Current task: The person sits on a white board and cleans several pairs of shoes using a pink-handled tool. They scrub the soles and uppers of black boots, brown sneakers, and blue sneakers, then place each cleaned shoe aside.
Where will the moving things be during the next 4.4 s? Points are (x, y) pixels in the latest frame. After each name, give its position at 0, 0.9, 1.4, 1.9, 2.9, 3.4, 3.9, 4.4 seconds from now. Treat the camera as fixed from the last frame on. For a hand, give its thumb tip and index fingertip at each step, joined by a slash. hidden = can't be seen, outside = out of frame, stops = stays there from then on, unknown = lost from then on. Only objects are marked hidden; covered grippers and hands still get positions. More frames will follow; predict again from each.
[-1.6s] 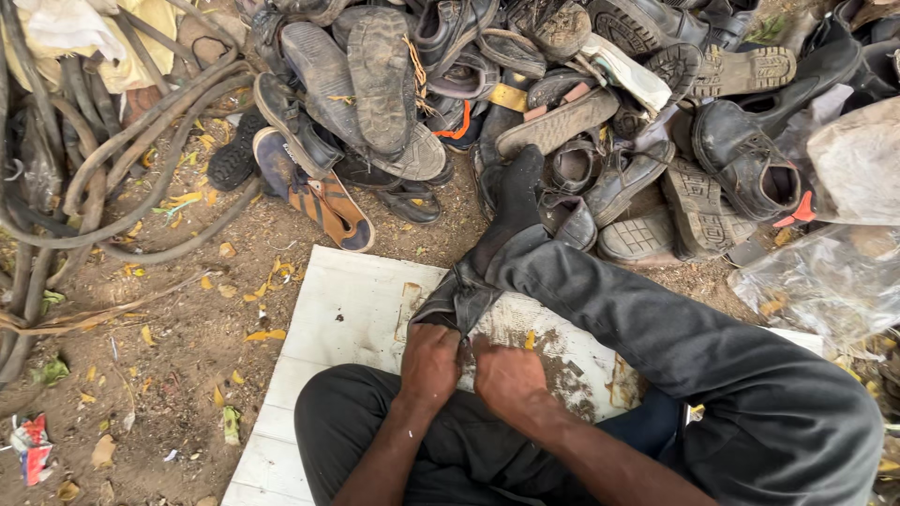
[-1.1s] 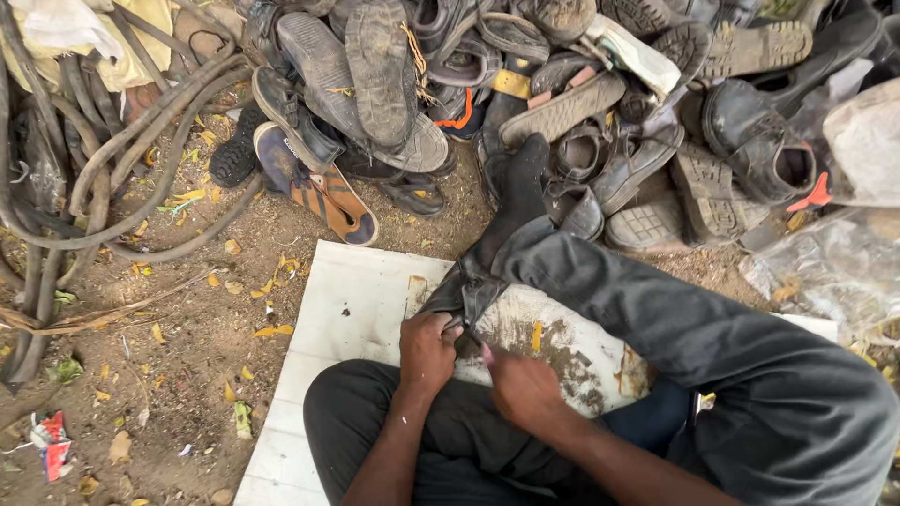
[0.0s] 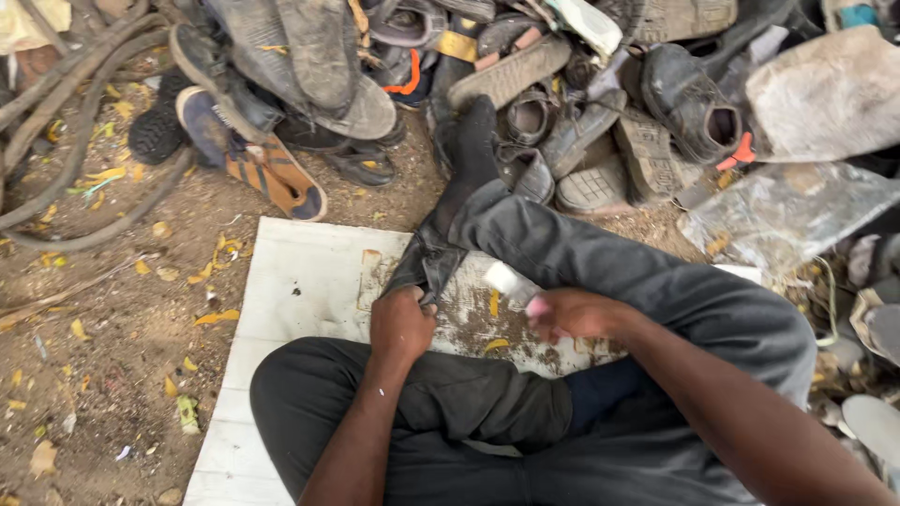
pink-handled knife: (520, 294) (516, 309) (482, 333) (486, 343) (525, 380) (514, 361) (512, 355) (511, 350)
black lace-up shoe: (426, 268) (436, 264) (434, 263) (448, 268) (485, 284) (491, 279) (495, 270) (431, 309)
left hand: (434, 302)/(420, 291) (445, 309)/(435, 307) (457, 307)/(440, 316) (480, 305)/(460, 318) (499, 303)/(500, 307) (502, 288)/(505, 289) (526, 269)/(532, 284) (484, 320)/(482, 315)
right hand: (523, 332)/(526, 336) (530, 332)/(521, 325) (490, 343)/(495, 350) (490, 351)/(497, 356) (517, 377)/(524, 366) (513, 369)/(516, 366) (493, 359)/(492, 354) (511, 353)/(510, 361)

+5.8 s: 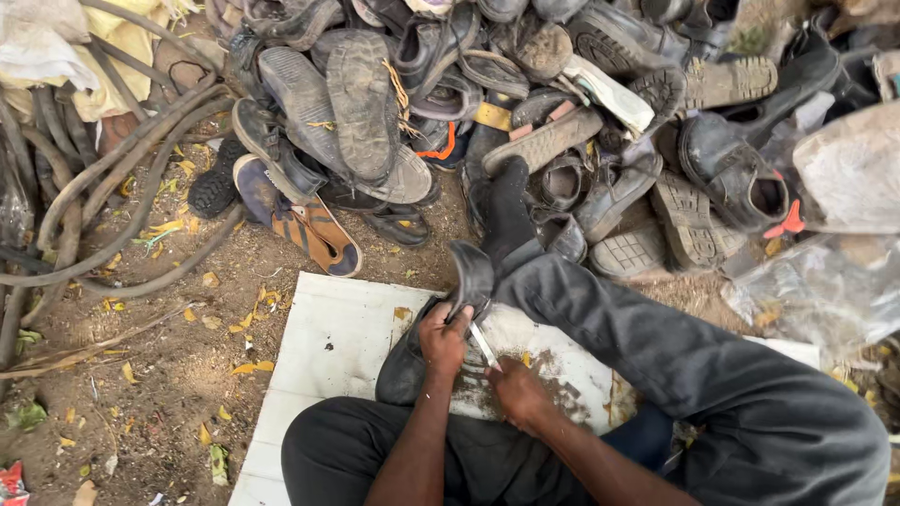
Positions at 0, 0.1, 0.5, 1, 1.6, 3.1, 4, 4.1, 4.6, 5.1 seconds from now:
pink-handled knife: (485, 349) (489, 355) (481, 370) (471, 389) (500, 327) (511, 386) (493, 384) (502, 408) hidden hidden
black lace-up shoe: (436, 323) (435, 320) (430, 326) (428, 336) (458, 324) (464, 307) (440, 312) (424, 327) (417, 351) (414, 350)
left hand: (468, 306)/(464, 312) (470, 307)/(462, 306) (466, 309)/(462, 310) (455, 300)/(447, 311) (490, 318)/(466, 312) (499, 332)/(443, 293) (452, 337)/(450, 334) (435, 353)/(418, 345) (438, 298)/(416, 295) (439, 305)/(431, 303)
right hand: (492, 379)/(498, 390) (486, 377)/(489, 389) (479, 347)/(482, 355) (472, 379)/(473, 383) (504, 338)/(503, 337) (512, 389)/(519, 392) (497, 398)/(499, 397) (506, 420)/(511, 417) (476, 323)/(470, 308) (493, 346)/(483, 320)

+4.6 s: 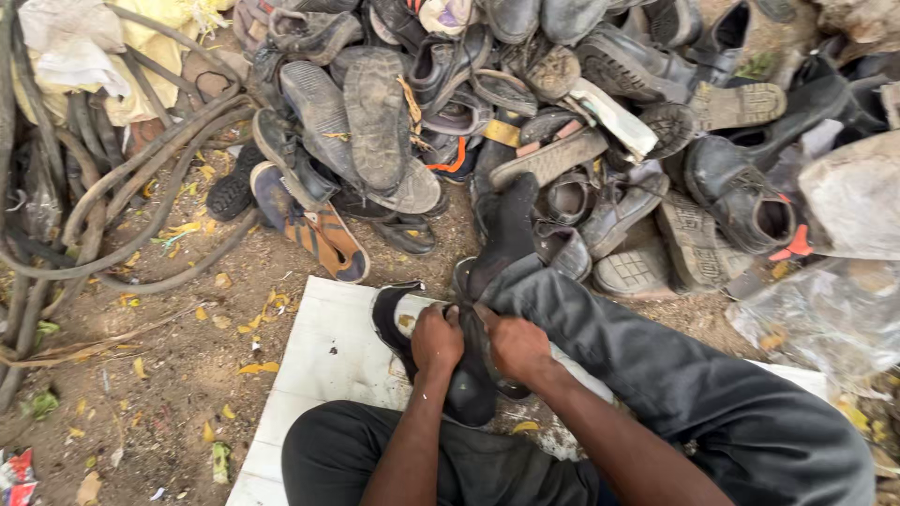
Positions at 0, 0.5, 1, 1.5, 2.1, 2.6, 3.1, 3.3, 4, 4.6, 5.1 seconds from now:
pink-handled knife: hidden hidden hidden (513, 393) (512, 391) (511, 390) (529, 373) (539, 364) (572, 333) (534, 343) (529, 335)
black lace-up shoe: (432, 354) (429, 353) (422, 358) (414, 364) (419, 366) (398, 368) hidden hidden hidden hidden hidden
black shoe sole: (488, 330) (485, 326) (490, 325) (497, 326) (498, 329) (498, 329) (498, 329) (498, 329) (383, 371) hidden hidden
brown sandal: (548, 159) (548, 159) (548, 159) (548, 159) (548, 159) (548, 159) (548, 159) (548, 159) (548, 159) (560, 141) (455, 233)
left hand: (455, 304)/(434, 300) (456, 311)/(448, 308) (444, 314)/(437, 312) (421, 316)/(415, 314) (467, 333)/(444, 309) (413, 327)/(399, 328) (601, 271)/(570, 253) (514, 301)/(477, 291) (353, 386)/(359, 361) (494, 169)/(491, 146) (439, 299)/(433, 264)
right hand: (491, 330)/(485, 315) (506, 354)/(497, 329) (509, 384)/(499, 368) (552, 427)/(525, 388) (557, 401)/(559, 393) (528, 411)/(521, 392) (525, 410)/(513, 388) (543, 395)/(542, 378) (584, 368)/(584, 333) (546, 368)/(542, 337) (547, 372)/(545, 345)

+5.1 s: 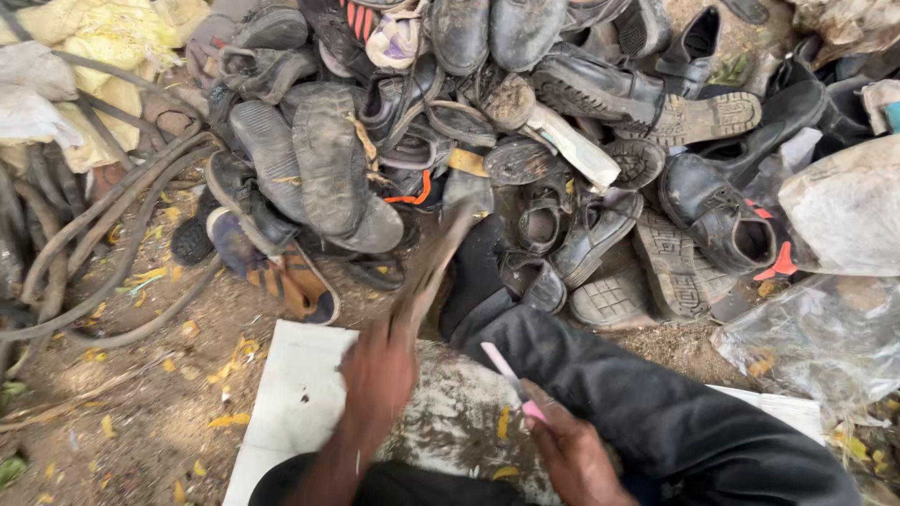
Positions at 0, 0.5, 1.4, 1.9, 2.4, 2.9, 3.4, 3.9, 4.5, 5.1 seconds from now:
pink-handled knife: (513, 382) (551, 400) (466, 357) (460, 424) (466, 429) (481, 464) (469, 459) (463, 457) outside (438, 338)
brown sandal: (430, 278) (451, 347) (429, 389) (436, 398) (443, 390) (447, 394) (453, 390) (460, 391) (466, 410) (458, 412)
left hand: (417, 346)/(410, 310) (482, 385)/(452, 331) (455, 377)/(443, 372) (443, 367)/(434, 368) (423, 351)/(426, 346) (417, 343)/(420, 356) (421, 341)/(427, 357) (418, 346)/(429, 362) (442, 357)/(430, 364) (408, 381)/(391, 359)
right hand: (532, 424)/(530, 393) (560, 445)/(561, 405) (482, 385)/(479, 368) (464, 423)/(473, 431) (473, 449)/(476, 449) (495, 485)/(495, 480) (475, 472)/(475, 457) (474, 479)/(480, 483) outside/(474, 502) (456, 360)/(457, 354)

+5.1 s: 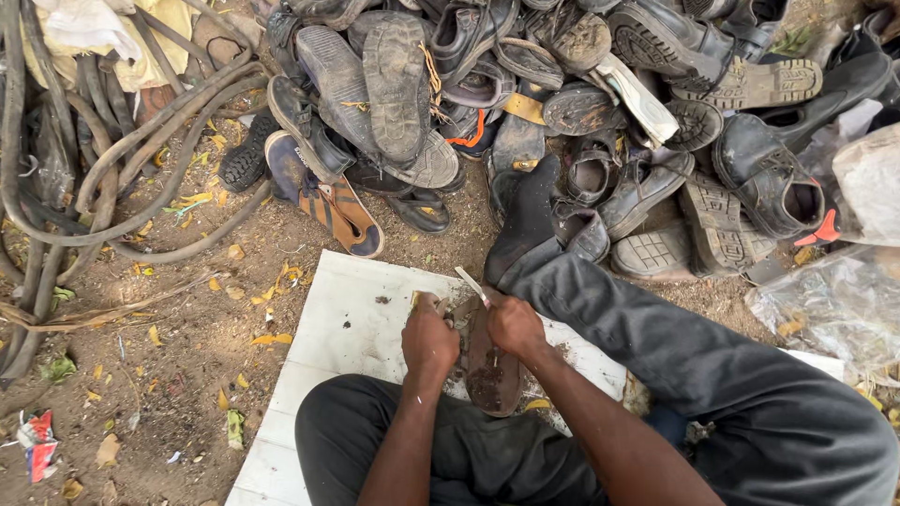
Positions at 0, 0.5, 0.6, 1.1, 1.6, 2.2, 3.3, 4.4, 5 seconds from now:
pink-handled knife: (475, 288) (481, 320) hidden hidden hidden hidden (567, 357) (538, 341) (534, 341)
brown sandal: (494, 357) (497, 348) (499, 351) (514, 347) (526, 342) (495, 352) (516, 375) hidden hidden
small black strap shoe: (419, 209) (419, 209) (419, 209) (419, 209) (419, 209) (419, 209) (419, 209) (416, 205) (435, 266)
left hand: (449, 324)/(433, 303) (445, 324)/(434, 309) (443, 325)/(434, 311) (438, 337)/(431, 323) (451, 349)/(436, 340) (434, 436)/(425, 442) (542, 342)/(532, 331) (405, 229)/(396, 210) (438, 282)/(432, 266)
right hand: (493, 309)/(492, 305) (506, 358)/(507, 354) (511, 376)/(511, 370) (504, 381)/(504, 375) (535, 403)/(530, 396) (579, 432)/(573, 424) (575, 377)/(571, 355) (555, 369)/(550, 346) (553, 365)/(548, 339)

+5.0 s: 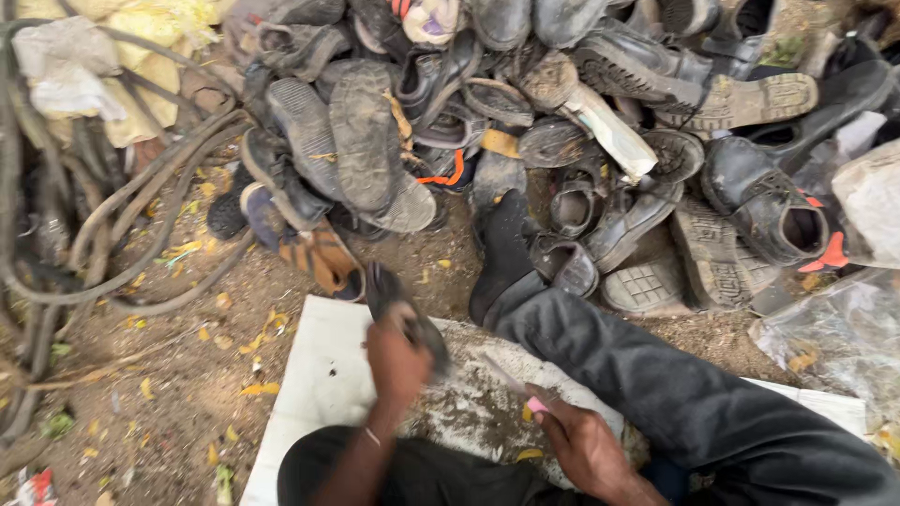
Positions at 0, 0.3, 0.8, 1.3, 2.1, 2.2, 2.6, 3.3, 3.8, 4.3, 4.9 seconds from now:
pink-handled knife: (519, 389) (534, 394) (528, 415) (477, 356) (470, 388) (463, 381) (451, 389) (528, 404) (507, 432) (519, 465) (511, 435)
small black strap shoe: (406, 320) (425, 387) (439, 357) (427, 363) (446, 348) (445, 348) (445, 346) (475, 364) (487, 379) (492, 387) (501, 394)
left hand: (418, 330)/(412, 314) (460, 380)/(440, 350) (445, 363)/(439, 355) (448, 376)/(452, 362) (455, 363)/(444, 355) (455, 362)/(441, 354) (444, 357)/(432, 354) (485, 379)/(476, 371) (495, 389)/(490, 389) (501, 394)/(502, 391) (490, 393)/(497, 387)
right hand: (539, 416)/(534, 387) (552, 422)/(549, 390) (551, 454)/(545, 411) (494, 390)/(487, 350) (480, 410)/(476, 393) (477, 407)/(472, 394) (454, 415)/(452, 416) (538, 432)/(537, 414) (507, 457)/(513, 441) (519, 476)/(527, 451) (509, 469)/(506, 471)

